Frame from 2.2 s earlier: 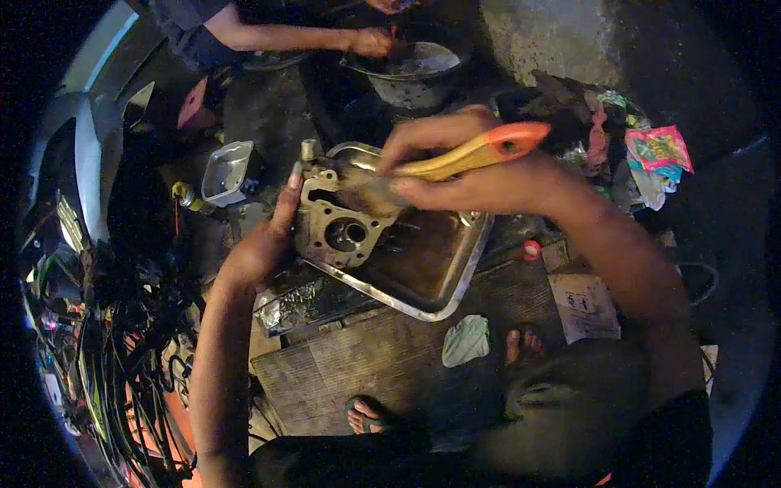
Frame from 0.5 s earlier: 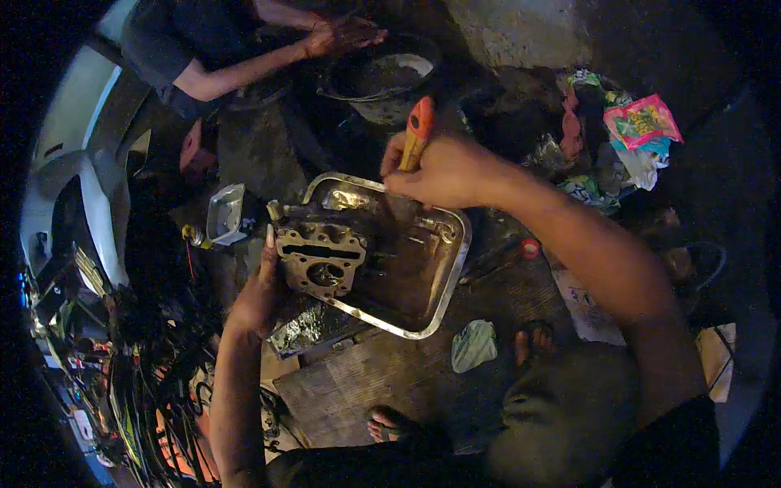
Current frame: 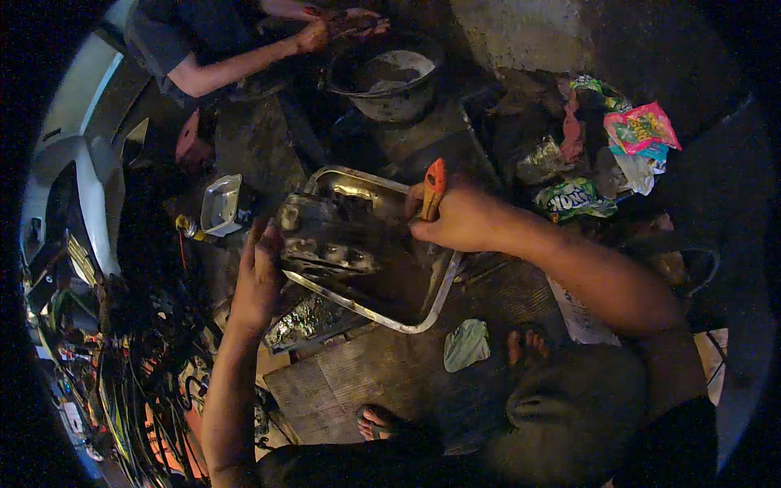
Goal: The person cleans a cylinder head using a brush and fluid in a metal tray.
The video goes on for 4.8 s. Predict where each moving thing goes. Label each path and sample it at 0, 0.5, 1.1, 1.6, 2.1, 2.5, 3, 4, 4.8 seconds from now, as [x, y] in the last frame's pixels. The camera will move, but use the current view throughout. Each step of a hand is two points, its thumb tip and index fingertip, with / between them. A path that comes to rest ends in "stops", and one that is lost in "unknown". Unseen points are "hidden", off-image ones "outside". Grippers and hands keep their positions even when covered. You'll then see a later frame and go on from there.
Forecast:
metal cylinder head: [330, 239] [320, 234] [315, 236] [342, 246] [335, 251] [321, 237] [312, 243] [317, 250] [323, 264]
wooden paintbrush with orange tip: [431, 207] [430, 253] [386, 281] [411, 299] [398, 300] [394, 300] [417, 297] [423, 291] [374, 209]
left hand: [263, 228]/[266, 213] [263, 228]/[262, 203] [267, 226]/[265, 195] [307, 245]/[300, 195] [289, 242]/[281, 196] [271, 230]/[269, 195] [271, 236]/[264, 201] [274, 243]/[263, 200] [336, 295]/[286, 209]
right hand: [417, 231]/[418, 219] [414, 273]/[406, 256] [352, 271]/[316, 258] [389, 293]/[368, 280] [386, 297]/[362, 291] [369, 302]/[336, 288] [408, 315]/[378, 298] [406, 296]/[383, 288] [322, 214]/[318, 203]

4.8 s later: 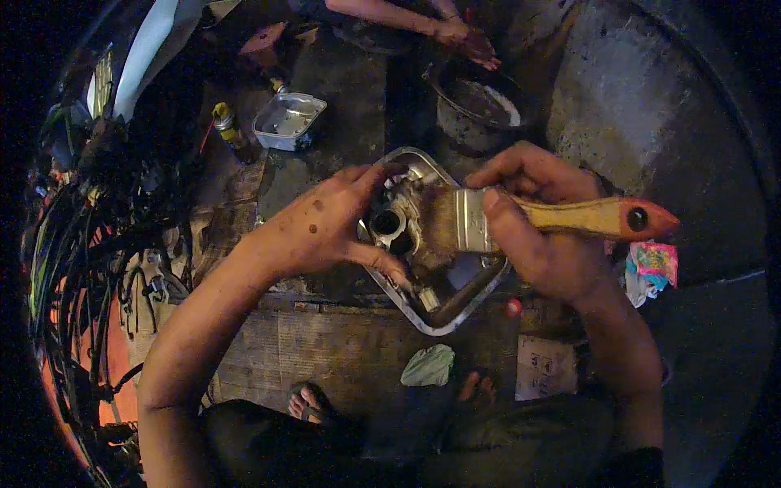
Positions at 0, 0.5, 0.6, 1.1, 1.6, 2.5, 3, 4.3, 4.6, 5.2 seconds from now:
metal cylinder head: [405, 232] [417, 242] [418, 247] [424, 263] [415, 264] [406, 257] [397, 254] [399, 257] [405, 251] [412, 255]
wooden paintbrush with orange tip: [537, 220] [520, 263] [514, 266] [523, 194] [501, 174] [517, 264] [500, 258] [503, 253] [512, 246] [550, 242]
left hand: [404, 266]/[394, 162] [402, 300]/[408, 183] [401, 305]/[407, 188] [403, 316]/[418, 201] [395, 302]/[407, 196] [384, 305]/[402, 194] [373, 306]/[391, 192] [376, 306]/[397, 191] [385, 303]/[400, 189] [383, 305]/[392, 191]
right hand: [492, 196]/[481, 184] [471, 236]/[453, 228] [468, 250]/[448, 244] [479, 185]/[464, 189] [458, 171]/[455, 171] [472, 251]/[458, 242] [454, 245]/[437, 233] [467, 227]/[481, 221] [472, 228]/[486, 223] [507, 220]/[518, 215]

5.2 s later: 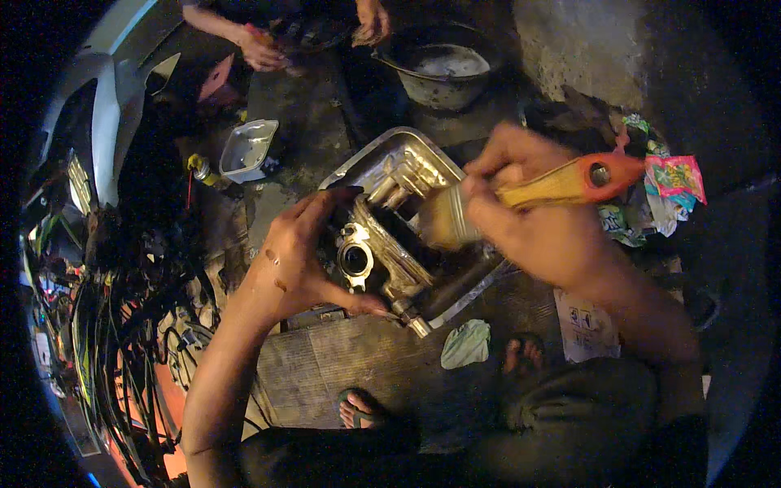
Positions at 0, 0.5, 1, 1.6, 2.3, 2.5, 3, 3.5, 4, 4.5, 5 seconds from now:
metal cylinder head: [384, 251] [387, 251] [367, 259] [365, 262] [368, 261] [365, 259] [367, 256] [369, 250] [380, 250] [364, 217] [356, 225]
wooden paintbrush with orange tip: [525, 195] [527, 172] [490, 197] [473, 206] [442, 188] [439, 185] [496, 181] [477, 199] [478, 196] [482, 197] [480, 212]
left hand: [370, 309]/[344, 193] [373, 315]/[349, 197] [346, 319]/[321, 210] [341, 319]/[318, 214] [340, 320]/[320, 210] [341, 319]/[320, 208] [337, 319]/[315, 213] [338, 303]/[310, 211] [343, 244]/[346, 253] [312, 228]/[309, 212] [299, 235]/[289, 213]
right hand: [463, 186]/[475, 175] [476, 167]/[484, 170] [468, 174]/[474, 183] [443, 220]/[425, 184] [427, 219]/[410, 200] [432, 221]/[417, 200] [458, 206]/[454, 192] [459, 203]/[464, 194] [460, 205]/[468, 199] [461, 209]/[462, 198] [454, 220]/[459, 205]

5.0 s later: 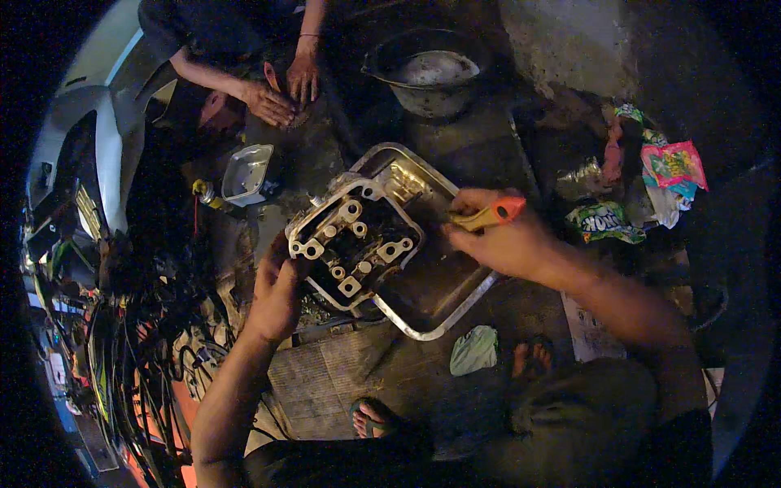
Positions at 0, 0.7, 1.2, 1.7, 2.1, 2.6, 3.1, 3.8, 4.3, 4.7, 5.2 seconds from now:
metal cylinder head: [354, 242] [361, 223] [377, 212] [376, 213] [382, 222] [388, 222] [385, 223] [380, 223] [379, 222] [373, 222] [382, 223]
wooden paintbrush with orange tip: [473, 221] [477, 193] [487, 204] [486, 197] [505, 201] [501, 226] [497, 224] [478, 203] [482, 205] [508, 234] [510, 248]
left hand: [298, 256]/[289, 233] [320, 233]/[304, 211] [328, 202]/[316, 192] [327, 211]/[322, 190] [333, 229]/[303, 199] [342, 229]/[311, 199] [341, 229]/[305, 196] [337, 223]/[311, 190] [336, 222]/[310, 192] [336, 221]/[314, 196] [334, 224]/[318, 199]
right hand: [447, 231]/[452, 216] [435, 197]/[440, 178] [455, 193]/[458, 180] [448, 190]/[448, 165] [454, 206]/[453, 185] [466, 234]/[460, 209] [455, 231]/[462, 211] [447, 220]/[448, 199] [448, 223]/[454, 203] [466, 256]/[471, 236] [466, 275]/[452, 242]

